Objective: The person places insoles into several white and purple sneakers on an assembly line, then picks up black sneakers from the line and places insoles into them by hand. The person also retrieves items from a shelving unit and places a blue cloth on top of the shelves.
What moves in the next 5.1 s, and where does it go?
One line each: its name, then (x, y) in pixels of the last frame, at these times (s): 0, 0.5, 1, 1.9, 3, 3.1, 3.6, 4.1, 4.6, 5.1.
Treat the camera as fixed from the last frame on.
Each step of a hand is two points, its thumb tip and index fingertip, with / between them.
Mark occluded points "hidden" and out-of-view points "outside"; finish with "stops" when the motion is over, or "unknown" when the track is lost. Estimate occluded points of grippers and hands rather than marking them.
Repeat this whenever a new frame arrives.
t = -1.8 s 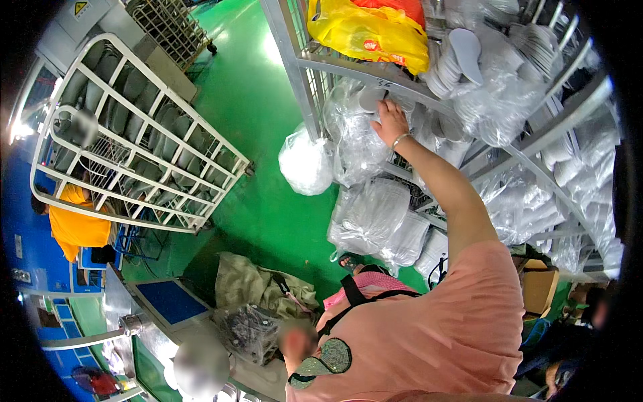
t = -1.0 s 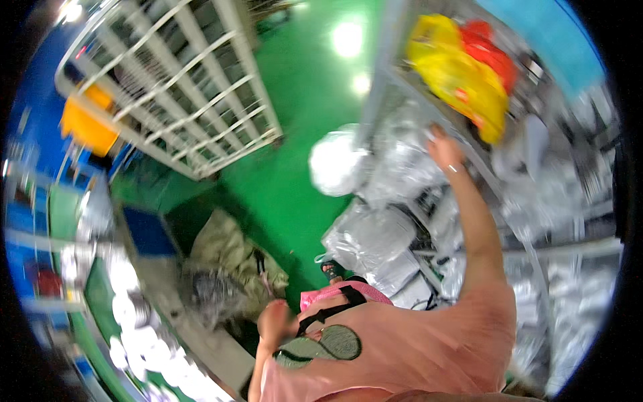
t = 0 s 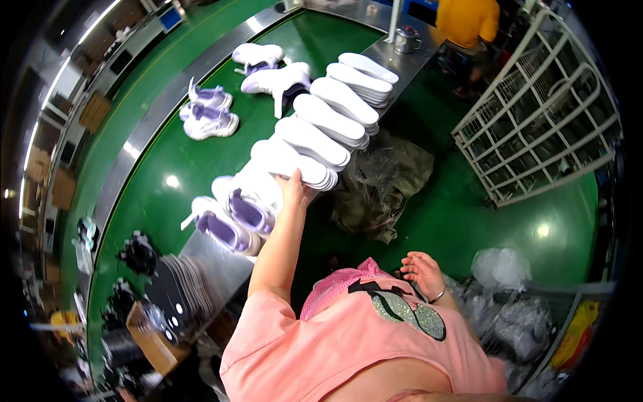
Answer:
white and purple sneaker: (223, 230) (223, 230) (223, 230) (208, 217) (213, 216) (206, 220) (214, 215) (221, 212) (223, 221) (219, 220)
light grey insole: hidden hidden hidden (334, 115) (236, 219) (225, 224) hidden hidden hidden (234, 226)
left hand: (300, 169)/(284, 166) (303, 179)/(290, 173) (223, 249)/(210, 250) (211, 212)/(208, 209) (206, 208)/(209, 206) (206, 213)/(206, 206) (214, 218)/(212, 209) (219, 215)/(208, 205) (204, 212)/(215, 211) (195, 209)/(206, 207)
right hand: (417, 258)/(411, 255) (416, 289)/(413, 288) (362, 239)/(361, 235) (331, 126)/(333, 113) (246, 225)/(246, 218) (235, 231)/(239, 228) (216, 229)/(224, 225) (245, 227)/(249, 223) (225, 220)/(229, 213) (208, 213)/(213, 214)

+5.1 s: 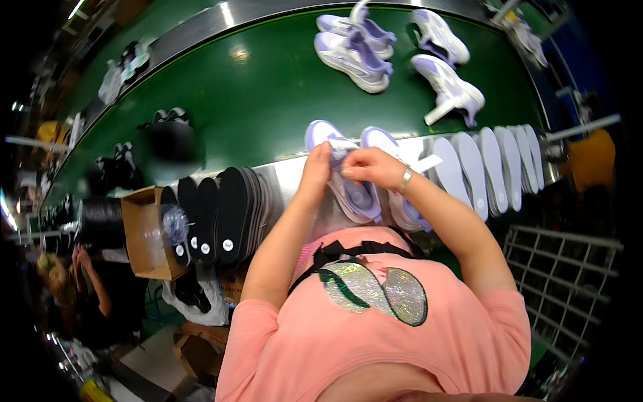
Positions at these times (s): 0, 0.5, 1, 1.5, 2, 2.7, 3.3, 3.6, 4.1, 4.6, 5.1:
white and purple sneaker: (344, 173) (353, 162) (353, 162) (353, 162) (353, 162) (353, 162) (353, 162) (353, 162) (353, 162) (304, 115) (244, 87)
white and purple sneaker: (394, 176) (394, 176) (394, 176) (405, 181) (406, 176) (403, 169) (402, 169) (401, 168) (406, 170) (346, 131) (279, 77)
light grey insole: hidden hidden (511, 161) (501, 155) (432, 199) (418, 191) (405, 179) (410, 180) (419, 181) hidden hidden
left hand: (326, 140)/(337, 145) (229, 178)/(224, 177) (396, 174)/(381, 141) (400, 171)/(397, 154) (407, 158)/(399, 152) (408, 158)/(402, 154) (407, 150)/(401, 152) (411, 151)/(403, 153) (410, 165)/(397, 141) (325, 121)/(309, 95) (354, 65)/(342, 44)
right hand: (349, 165)/(351, 168) (423, 179)/(422, 168) (508, 178)/(518, 174) (495, 169)/(491, 174) (419, 199)/(420, 203) (428, 219)/(431, 209) (410, 197)/(408, 192) (417, 201)/(415, 198) (421, 218)/(418, 208) (405, 143)/(403, 130) (433, 69)/(446, 56)

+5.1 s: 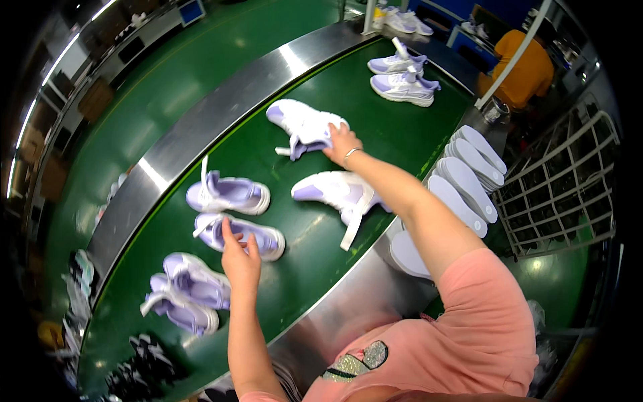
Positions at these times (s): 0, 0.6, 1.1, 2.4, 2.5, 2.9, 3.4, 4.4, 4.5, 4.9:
white and purple sneaker: (241, 236) (236, 235) (242, 261) (325, 309) stops
white and purple sneaker: (228, 195) (232, 194) (255, 221) (376, 276) stops
white and purple sneaker: (306, 126) (337, 135) (345, 126) stops
white and purple sneaker: (340, 193) (340, 193) (333, 168) (336, 153) stops
stack of light grey insoles: (410, 254) (410, 254) (410, 254) (410, 254) (410, 254) (410, 254) (410, 254) (410, 254) (429, 249) (459, 207)
stack of light grey insoles: (457, 206) (457, 206) (457, 206) (457, 206) (457, 206) (457, 206) (457, 206) (457, 206) (461, 224) (472, 185)
stack of light grey insoles: (467, 190) (467, 190) (467, 190) (467, 190) (467, 190) (467, 190) (465, 205) (442, 247) (440, 235) (454, 188)
stack of light grey insoles: (466, 190) (466, 190) (466, 190) (465, 187) (467, 185) (465, 183) (476, 192) (502, 182) (512, 172) (524, 177)
left hand: (249, 238)/(223, 222) (260, 220)/(244, 205) (270, 250)/(256, 244) (400, 320)/(396, 311) (413, 316)/(410, 309) (471, 267)/(464, 270) (465, 222)/(462, 231) (455, 264)/(431, 251) (452, 255)/(427, 242) (465, 214)/(443, 205)
right hand: (328, 152)/(332, 125) (363, 137)/(364, 132) (347, 171)/(348, 164) (478, 199)/(475, 201) (480, 199)/(477, 201) (478, 196)/(474, 200) (486, 202)/(479, 209) (519, 201)/(504, 201) (528, 200)/(513, 197) (538, 208)/(522, 201)

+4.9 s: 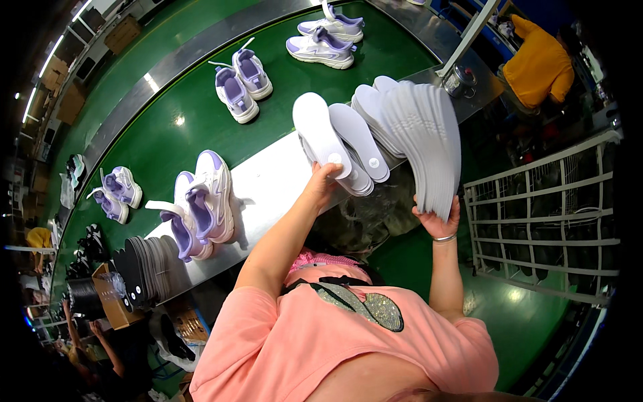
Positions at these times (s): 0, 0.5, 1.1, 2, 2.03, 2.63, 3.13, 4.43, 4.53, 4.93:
white and purple sneaker: (190, 217) (190, 217) (190, 217) (190, 217) (190, 217) (204, 208) (193, 215) stops
light grey insole: hidden hidden hidden hidden hidden (288, 173) (211, 178) hidden hidden hidden
stack of light grey insoles: (345, 164) (337, 149) stops
stack of light grey insoles: (321, 136) (264, 192) (276, 177) stops
stack of light grey insoles: (426, 144) (299, 174) (299, 160) stops
left hand: (336, 169)/(327, 158) (289, 218)/(270, 211) (275, 116)/(272, 114) (250, 123)/(249, 114) (228, 134)/(228, 125) (206, 230)/(193, 220) (177, 190)/(180, 190) (194, 215)/(183, 203) (195, 215)/(183, 204) (189, 217)/(182, 204)
right hand: (458, 199)/(436, 182) (320, 189)/(320, 190) (403, 187)/(399, 193) (357, 178)/(362, 164) (340, 183)/(344, 169) (293, 195)/(303, 173) (234, 210)/(234, 203) (210, 225)/(215, 220) (206, 227)/(210, 222) (216, 234)/(217, 226)

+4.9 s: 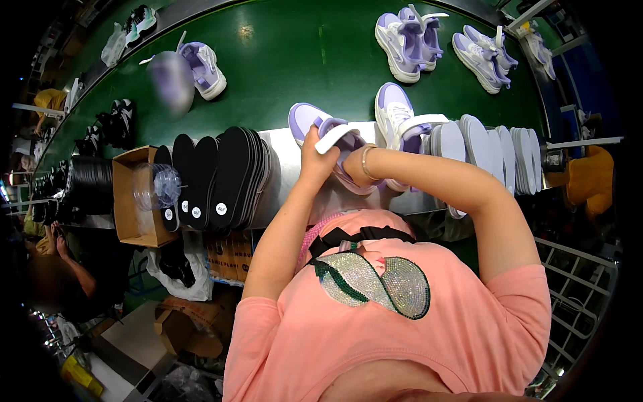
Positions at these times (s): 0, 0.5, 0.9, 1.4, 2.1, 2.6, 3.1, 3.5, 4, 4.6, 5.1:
white and purple sneaker: (332, 147) (313, 148) (331, 131) (331, 131) (331, 131) (331, 131) (331, 131) (331, 131) (326, 126) (274, 38) (262, 59)
white and purple sneaker: (399, 127) (399, 127) (408, 136) (402, 139) (391, 138) (392, 139) (392, 139) (393, 140) (355, 129) (318, 45) (300, 52)
white and purple sneaker: (421, 38) (421, 38) (421, 38) (421, 38) (421, 38) (421, 38) (421, 38) (421, 38) (421, 38) (419, 34) (447, 89)
white and purple sneaker: (398, 47) (398, 47) (398, 47) (398, 47) (398, 47) (398, 47) (398, 47) (398, 47) (398, 47) (387, 47) (382, 96)
light grey insole: hidden (325, 171) (346, 148) (346, 148) (346, 148) (346, 148) (346, 148) (346, 148) hidden hidden hidden
light grey insole: hidden hidden (476, 153) (485, 163) (415, 154) (406, 150) (410, 153) (413, 155) hidden hidden hidden
left hand: (333, 147)/(330, 126) (307, 143)/(295, 119) (405, 139)/(399, 103) (411, 134)/(406, 118) (394, 122)/(387, 121) (395, 124)/(389, 122) (397, 122)/(389, 122) (398, 119)/(390, 118) (371, 156)/(337, 119) (311, 49)/(292, 27) (362, 108)/(350, 92)
right hand: (355, 181)/(349, 169) (366, 185)/(359, 167) (471, 170)/(482, 159) (480, 177)/(493, 173) (428, 174)/(431, 166) (409, 165)/(412, 164) (412, 166)/(411, 164) (428, 186)/(425, 180) (375, 187)/(369, 177) (397, 82)/(400, 62) (394, 131)/(387, 112)

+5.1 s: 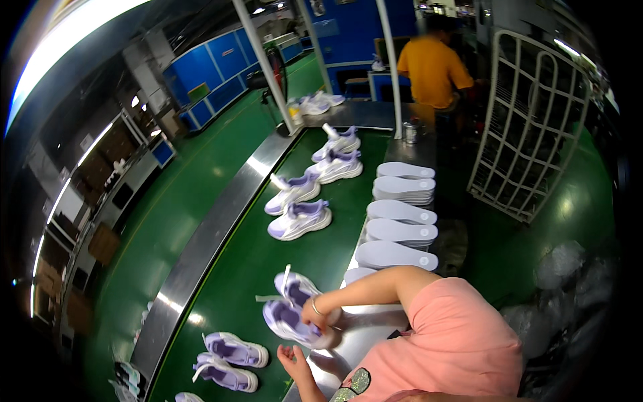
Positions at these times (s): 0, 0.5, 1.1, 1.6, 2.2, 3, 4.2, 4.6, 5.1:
white and purple sneaker: (304, 294) (341, 307) stops
white and purple sneaker: (297, 325) (341, 339) (337, 349) (336, 348) (330, 350) (332, 351) (329, 358) stops
light grey insole: hidden (372, 282) (373, 281) (338, 331) (358, 324) hidden hidden (350, 348) (347, 348)
left hand: (297, 348)/(282, 346) (324, 341)/(308, 336) (311, 347)/(302, 345) (302, 345)/(298, 343) (303, 346)/(300, 347) (305, 346)/(306, 345) (311, 346)/(310, 346) (313, 345)/(311, 345) (304, 346)/(319, 340)
right hand: (327, 332)/(312, 325) (370, 297)/(370, 290) (377, 299)/(372, 283) (363, 332)/(359, 325) (344, 356)/(343, 348) (341, 357)/(336, 351) (358, 349)/(356, 347) (384, 347)/(377, 344) (365, 352)/(362, 346)

